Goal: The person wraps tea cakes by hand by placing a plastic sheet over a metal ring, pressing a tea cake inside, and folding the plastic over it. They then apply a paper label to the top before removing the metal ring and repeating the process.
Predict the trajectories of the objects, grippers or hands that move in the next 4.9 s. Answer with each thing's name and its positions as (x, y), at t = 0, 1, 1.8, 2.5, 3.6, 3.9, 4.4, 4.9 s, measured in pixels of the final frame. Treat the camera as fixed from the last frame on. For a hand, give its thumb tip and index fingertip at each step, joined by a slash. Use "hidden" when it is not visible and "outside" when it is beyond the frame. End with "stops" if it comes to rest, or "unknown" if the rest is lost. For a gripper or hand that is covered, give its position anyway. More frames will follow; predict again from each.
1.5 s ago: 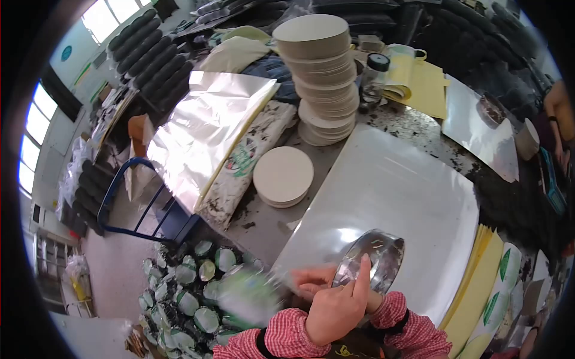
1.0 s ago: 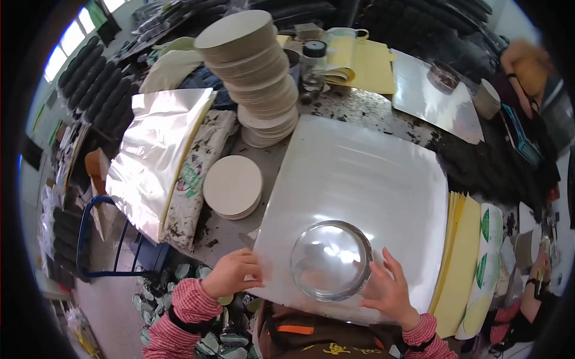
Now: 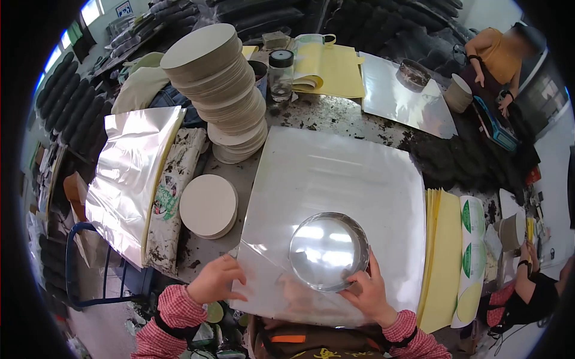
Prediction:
metal ring mold: (329, 251) (346, 221) stops
dark round tea cake: hidden hidden (433, 148) (349, 217) (347, 218) (344, 223) stops
white cardboard disc: (208, 205) (207, 203) (348, 217) hidden hidden hidden hidden hidden
left hand: (247, 293)/(243, 284) (223, 226)/(220, 208) (360, 245)/(373, 217) (339, 212)/(324, 172) (323, 209)/(330, 179) (329, 234)/(339, 197) (337, 255)/(330, 247) (267, 244)/(275, 234)
right hand: (338, 292)/(351, 281) (401, 306)/(400, 295) (455, 171)/(453, 170) (376, 240)/(393, 214) (343, 244)/(354, 196) (346, 235)/(349, 193) (349, 251)/(356, 239) (425, 267)/(425, 244)

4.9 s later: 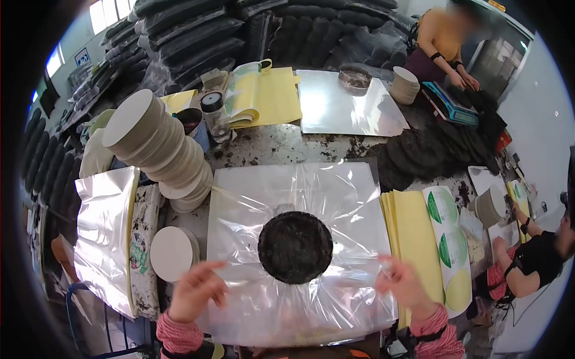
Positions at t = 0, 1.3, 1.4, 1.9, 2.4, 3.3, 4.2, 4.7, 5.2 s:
metal ring mold: (296, 247) (296, 247) (296, 247) (296, 247) (296, 247) (296, 247) (296, 247) (313, 260) (289, 319)
dark round tea cake: (296, 248) (296, 248) (296, 248) (296, 248) (296, 248) (296, 248) (296, 248) (306, 258) hidden
clear plastic sheet: (297, 249) (305, 240) (301, 237) (298, 249) (297, 253) (290, 251) (296, 253) (307, 258) hidden
round green and white label: (453, 248) (453, 248) (453, 248) (453, 248) (453, 248) (455, 247) (302, 249) (309, 253) hidden
left hand: (218, 284)/(225, 274) (312, 258)/(292, 220) (313, 256)/(282, 214) (309, 267)/(302, 235) (307, 259)/(303, 228) (311, 266)/(304, 230) (313, 266)/(315, 241) (294, 266)/(293, 252) (272, 315)/(269, 305)
right hand: (381, 278)/(380, 255) (333, 223)/(348, 204) (316, 252)/(323, 223) (298, 271)/(299, 260) (307, 252)/(305, 247) (459, 252)/(463, 247) (304, 252)/(306, 222) (284, 277)/(280, 242) (257, 323)/(252, 303)

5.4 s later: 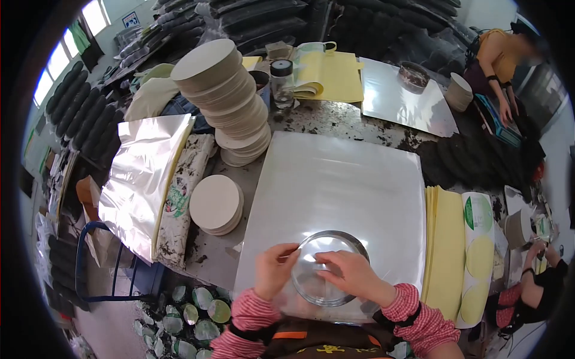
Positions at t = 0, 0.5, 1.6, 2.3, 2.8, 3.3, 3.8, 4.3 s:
metal ring mold: (330, 267) (331, 260) (345, 219) stops
dark round tea cake: hidden hidden hidden hidden (451, 148) (346, 219) (341, 213) (342, 215)
white cardboard disc: (215, 202) (215, 202) (215, 202) (264, 187) (345, 218) hidden hidden hidden
left hand: (295, 256)/(293, 249) (254, 290)/(254, 282) (242, 236)/(231, 220) (259, 216)/(262, 201) (354, 242)/(365, 214) (329, 191)/(328, 173) (316, 194)/(307, 191) (321, 204)/(319, 186)
right hand: (322, 277)/(320, 257) (341, 299)/(352, 279) (349, 302)/(352, 291) (473, 175)/(474, 178) (472, 172)/(472, 170) (387, 228)/(384, 224) (381, 217)/(382, 212) (349, 216)/(349, 210)

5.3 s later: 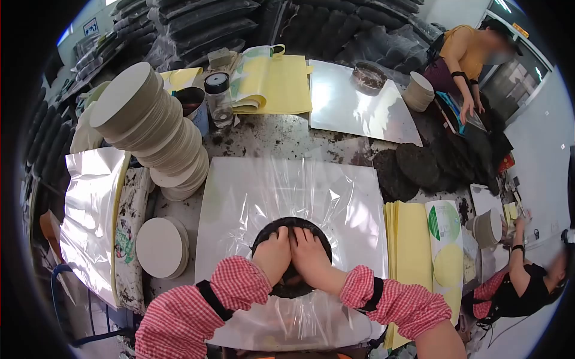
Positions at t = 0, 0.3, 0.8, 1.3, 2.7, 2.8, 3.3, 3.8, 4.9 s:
clear plastic sheet: (292, 251) (292, 251) (292, 251) (301, 261) (307, 252) (312, 247) (302, 262) (292, 256) (295, 257)
round green and white label: (444, 222) (444, 222) (444, 222) (444, 222) (444, 222) (444, 222) (444, 222) (444, 222) (344, 241)
left hand: (283, 269)/(278, 236) (290, 291)/(288, 278) (246, 268)/(238, 255) (284, 302)/(286, 271) (314, 270)/(309, 230) (316, 271)/(311, 233) (305, 262)/(306, 245) (315, 281)/(314, 243) (316, 281)/(313, 249)
right hand: (294, 273)/(291, 232) (301, 280)/(307, 268) (293, 286)/(297, 269) (295, 284)/(297, 263) (325, 264)/(330, 246) (341, 234)/(348, 218) (311, 267)/(313, 263) (319, 264)/(319, 260) (358, 272)/(368, 240)

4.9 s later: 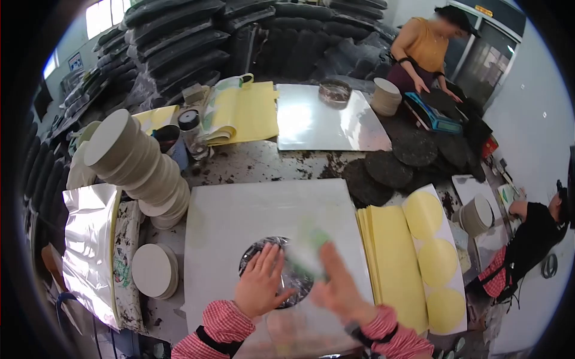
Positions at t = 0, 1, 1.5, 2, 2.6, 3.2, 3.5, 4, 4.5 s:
metal ring mold: (277, 272) (308, 299) (254, 338) (257, 322) (266, 319) (239, 326) outside outside (270, 262)
round green and white label: (310, 249) (275, 270) hidden hidden hidden hidden hidden hidden hidden
left hand: (291, 290)/(284, 260) (288, 296)/(289, 284) (233, 329)/(230, 319) (211, 347)/(208, 344) (210, 347)/(207, 341) (207, 347)/(202, 343) (205, 347)/(201, 342) (202, 337)/(199, 332) (178, 312)/(173, 297)
right hand: (327, 277)/(333, 246) (263, 295)/(263, 258) (240, 331)/(229, 315) (282, 348)/(280, 326) (289, 349)/(297, 337) (259, 355)/(249, 340) outside outside (301, 338)/(298, 321)

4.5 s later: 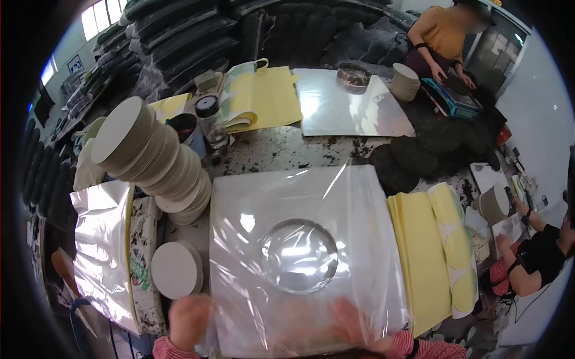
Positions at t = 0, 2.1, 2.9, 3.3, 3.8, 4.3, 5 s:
dark round tea cake: hidden (309, 245) (300, 254) (304, 254) stops
left hand: (207, 314)/(200, 299) (287, 254)/(286, 231) (283, 253)/(278, 237) (288, 274)/(288, 238) (301, 287)/(296, 276) (213, 291)/(216, 277) (219, 273)/(213, 260)
right hand: (335, 330)/(332, 313) (354, 271)/(340, 263) (301, 284)/(294, 236) (302, 275)/(299, 233) (313, 277)/(328, 273) (397, 261)/(397, 241) (346, 275)/(355, 252)

